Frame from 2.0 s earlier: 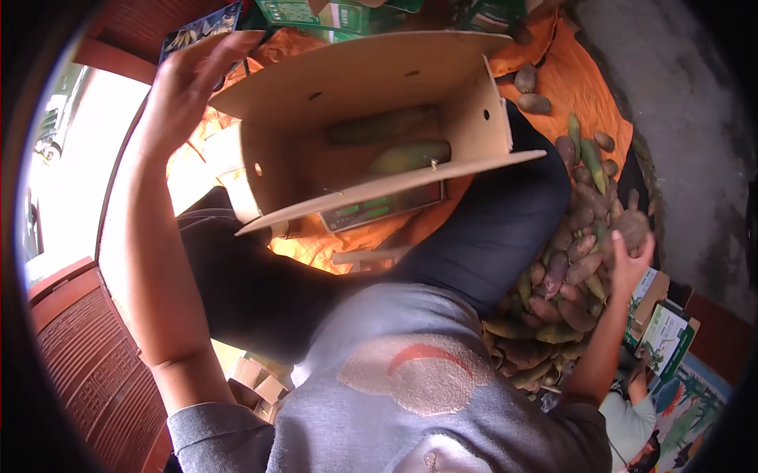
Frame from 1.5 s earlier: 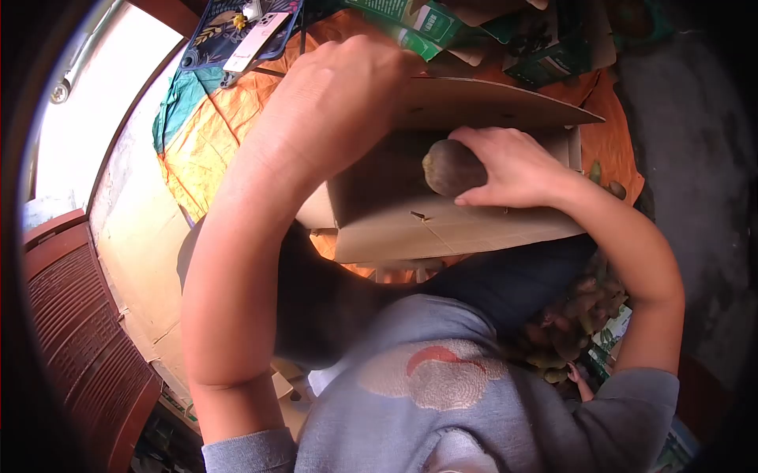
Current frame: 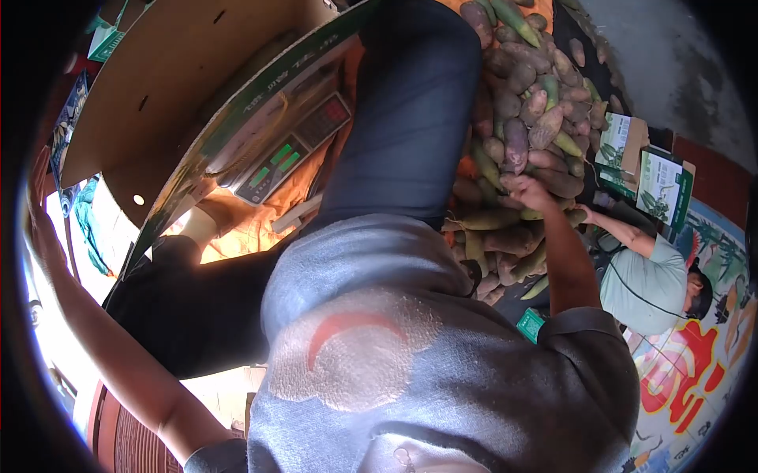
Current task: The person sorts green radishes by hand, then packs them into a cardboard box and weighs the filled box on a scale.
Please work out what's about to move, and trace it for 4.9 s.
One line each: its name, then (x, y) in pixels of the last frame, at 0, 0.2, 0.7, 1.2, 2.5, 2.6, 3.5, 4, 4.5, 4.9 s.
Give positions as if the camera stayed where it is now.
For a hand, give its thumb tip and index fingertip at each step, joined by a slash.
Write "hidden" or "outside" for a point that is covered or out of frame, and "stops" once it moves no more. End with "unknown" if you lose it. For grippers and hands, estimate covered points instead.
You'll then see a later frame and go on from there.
green radish with long root: (488, 219) (476, 217) (489, 180) outside (214, 122) stops
large purple radish: hidden hidden hidden hidden hidden hidden (494, 217) (517, 139) (157, 57) (198, 166)
right hand: (509, 195)/(507, 179) (491, 227)/(491, 202) (490, 203)/(501, 182) unknown

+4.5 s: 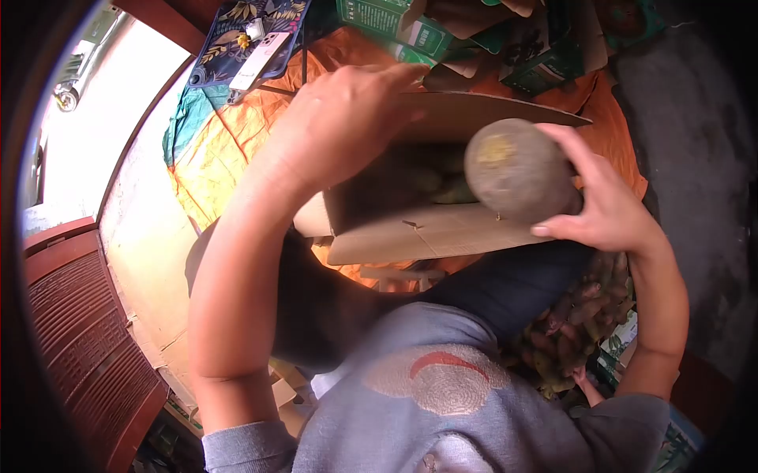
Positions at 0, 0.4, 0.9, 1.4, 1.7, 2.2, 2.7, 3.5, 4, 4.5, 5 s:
large purple radish: (516, 169) (384, 200) (394, 197) stops
reddish brown oval radish: hidden hidden hidden hidden hidden hidden hidden hidden (671, 230) (477, 170) (482, 175)
left hand: (411, 107)/(419, 70) (365, 108)/(386, 97) (384, 98)/(397, 81) (272, 59)/(279, 31) (250, 53)/(254, 33) (190, 96)/(198, 79) (194, 89)/(199, 76) (271, 51)/(277, 32) (411, 105)/(418, 79) (395, 101)/(408, 90) (403, 91)/(416, 78)
right hand: (542, 228)/(541, 126) (402, 214)/(380, 169) (660, 178)/(644, 146) (523, 330)/(526, 315) (519, 336)/(521, 330) (520, 297)/(520, 296) (519, 278)/(514, 280) (538, 284)/(533, 285) (673, 251)/(675, 212) (495, 190)/(488, 157) (652, 251)/(658, 242)

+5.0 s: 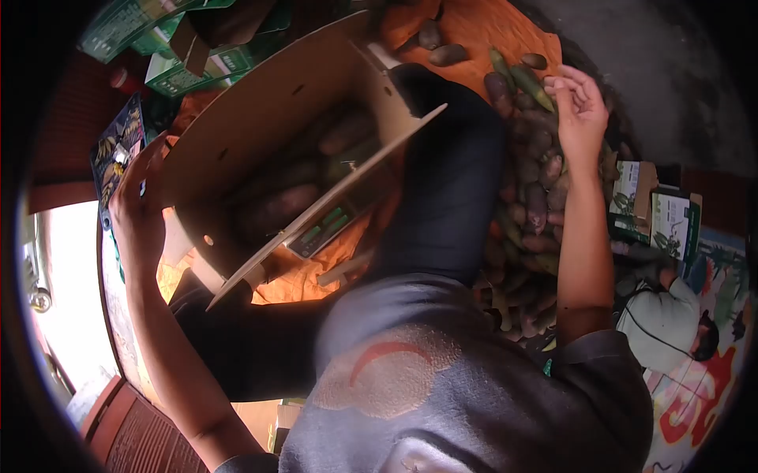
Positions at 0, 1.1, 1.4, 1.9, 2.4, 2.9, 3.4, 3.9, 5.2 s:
long green radish: hidden hidden hidden (561, 61) (273, 168) (263, 168) stops
left hand: (154, 160)/(162, 139) (86, 234)/(90, 222) (85, 205)/(88, 185) (166, 166)/(161, 143) (166, 169)/(169, 167) (160, 168)/(158, 137) (483, 446)/(488, 419) (551, 386)/(549, 372) (442, 445)/(461, 434)
right hand: (558, 82)/(559, 68) (443, 205)/(466, 207) (473, 204)/(485, 196) (571, 101)/(579, 57) (274, 166)/(246, 148) (401, 15)/outside (490, 216)/(488, 208) (472, 187)/(472, 182) (476, 206)/(487, 194)

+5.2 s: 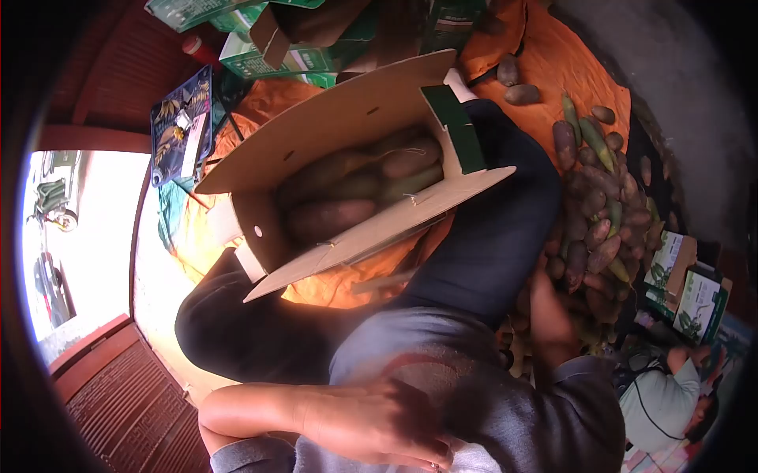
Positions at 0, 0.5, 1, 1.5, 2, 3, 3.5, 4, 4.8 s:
cardboard box with raised flaps: (355, 183) (355, 183) (355, 183) (355, 183) (355, 183) (355, 183) (331, 193) (322, 184) (159, 334)
dark brown oval radish: hidden (640, 137) (362, 172) (395, 189) (395, 189) (395, 189) (395, 189) (395, 189) hidden
left hand: outside/(444, 469) outside/(408, 472) (344, 295)/(320, 270) (328, 289)/(320, 255) (118, 221)/(114, 187) (132, 200)/(137, 184) (230, 169)/(232, 141) (221, 155)/(225, 149) (129, 351)/(127, 345)
right hand: (519, 253)/(533, 244) (622, 150)/(648, 122) (357, 195)/(334, 154) (351, 88)/(356, 68) (552, 239)/(554, 223) (563, 224)/(574, 205) (454, 226)/(433, 216) (439, 200)/(422, 204) (164, 324)/(166, 325)

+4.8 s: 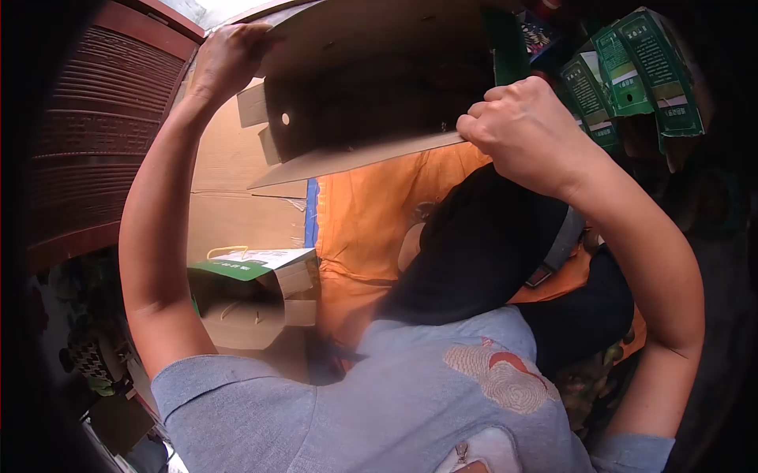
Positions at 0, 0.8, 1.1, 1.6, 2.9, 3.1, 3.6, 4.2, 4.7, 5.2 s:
cardboard box with raised flaps: (379, 95) (228, 235) (364, 295) stops
cardboard box with yellow rope handles: (661, 73) (661, 73) (661, 73) (682, 81) (601, 181) (591, 207) (581, 217) stops
left hand: (272, 41)/(276, 35) (165, 201)/(170, 196) (273, 50)/(290, 9) (608, 120)/(630, 93) (571, 79)/(553, 90) (583, 142)/(559, 127) (555, 162)/(543, 157) (552, 158)/(539, 157) (578, 104)/(564, 84) (562, 70)/(556, 66)
right hand: (491, 133)/(493, 136) (467, 232)/(457, 216) (658, 236)/(668, 219) (716, 144)/(699, 142) (626, 281)/(627, 273) (618, 287)/(619, 279) (616, 294)/(613, 284) (611, 295)/(611, 282) (654, 338)/(659, 332) (588, 369)/(588, 365)

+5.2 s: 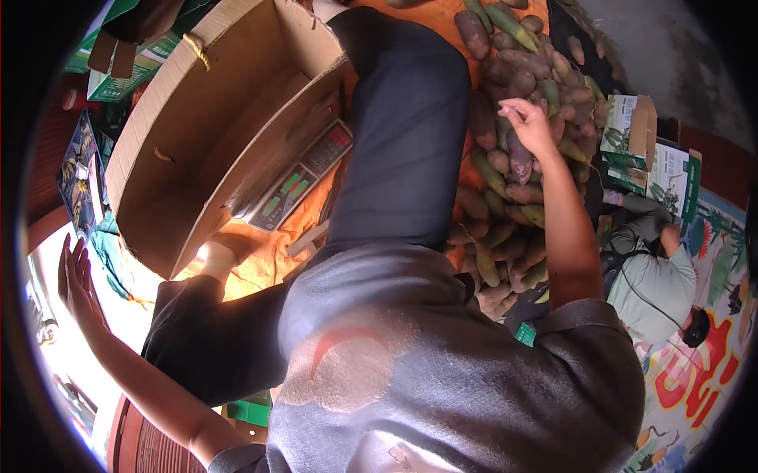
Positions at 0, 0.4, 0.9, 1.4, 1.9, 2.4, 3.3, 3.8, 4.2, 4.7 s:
pinkish brown radish: (471, 202) (471, 202) (504, 148) (551, 57) (158, 199) hidden hidden hidden hidden hidden
left hand: (65, 254)/(67, 236) (70, 256)/(72, 241) (78, 297)/(75, 286) unknown
right hand: (504, 107)/(499, 103) (473, 183)/(475, 172) (458, 202)/(474, 178) (548, 58)/(571, 50) (205, 174)/(187, 155) (238, 187)/(226, 179) (483, 134)/(479, 122) (425, 216)/(432, 207) (415, 213)/(425, 195) (459, 177)/(475, 167)

